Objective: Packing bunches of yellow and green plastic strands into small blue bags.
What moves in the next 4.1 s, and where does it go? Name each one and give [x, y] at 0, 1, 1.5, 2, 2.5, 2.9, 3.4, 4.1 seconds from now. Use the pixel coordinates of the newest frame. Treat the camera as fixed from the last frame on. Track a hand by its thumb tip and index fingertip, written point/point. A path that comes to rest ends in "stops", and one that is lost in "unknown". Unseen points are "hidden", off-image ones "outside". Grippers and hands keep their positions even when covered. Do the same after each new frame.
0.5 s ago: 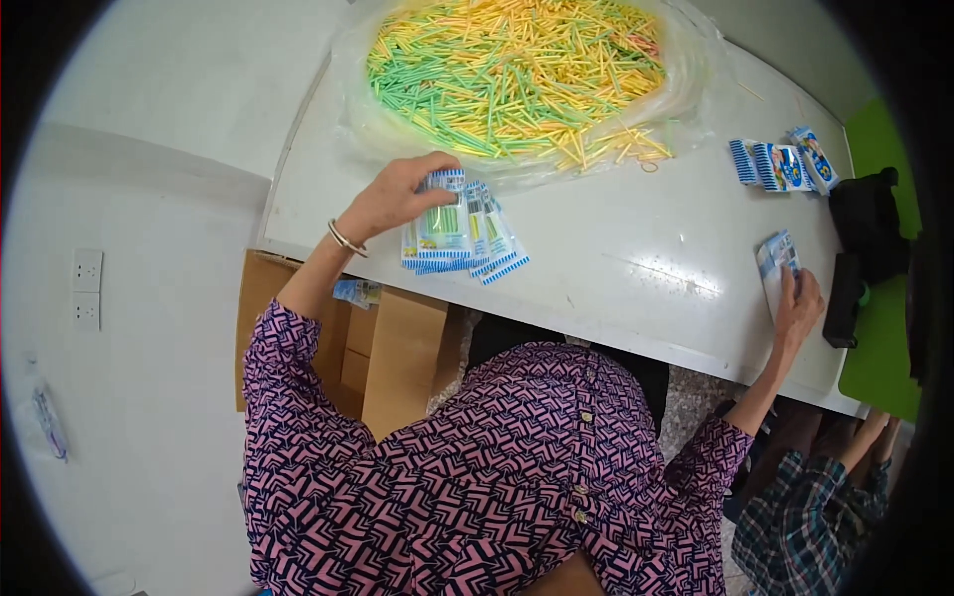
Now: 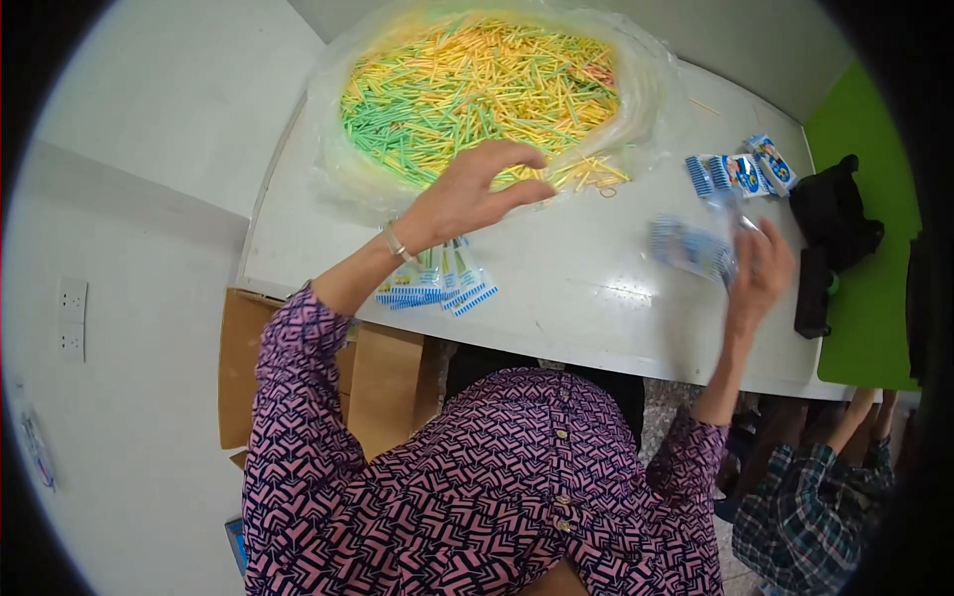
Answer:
small empty blue bag: [732, 231] [546, 215] [539, 219] [553, 222] [557, 215] [570, 195] [602, 159] [564, 108]
small empty blue bag: [686, 247] [648, 236] stops
bunch of green plastic strands: hidden hidden hidden hidden hidden [418, 76] [491, 117] [515, 110]
left hand: [538, 198]/[538, 167] [540, 196]/[532, 195] [497, 173]/[495, 165] [431, 135]/[424, 116] [429, 117]/[430, 105] [432, 69]/[434, 81] [490, 94]/[493, 101] [535, 106]/[547, 116]
right hand: [738, 237]/[745, 230] [555, 212]/[558, 215] [561, 212]/[567, 223] [569, 217]/[575, 233] [573, 210]/[583, 231] [582, 194]/[575, 210] [597, 170]/[586, 175] [558, 113]/[545, 106]

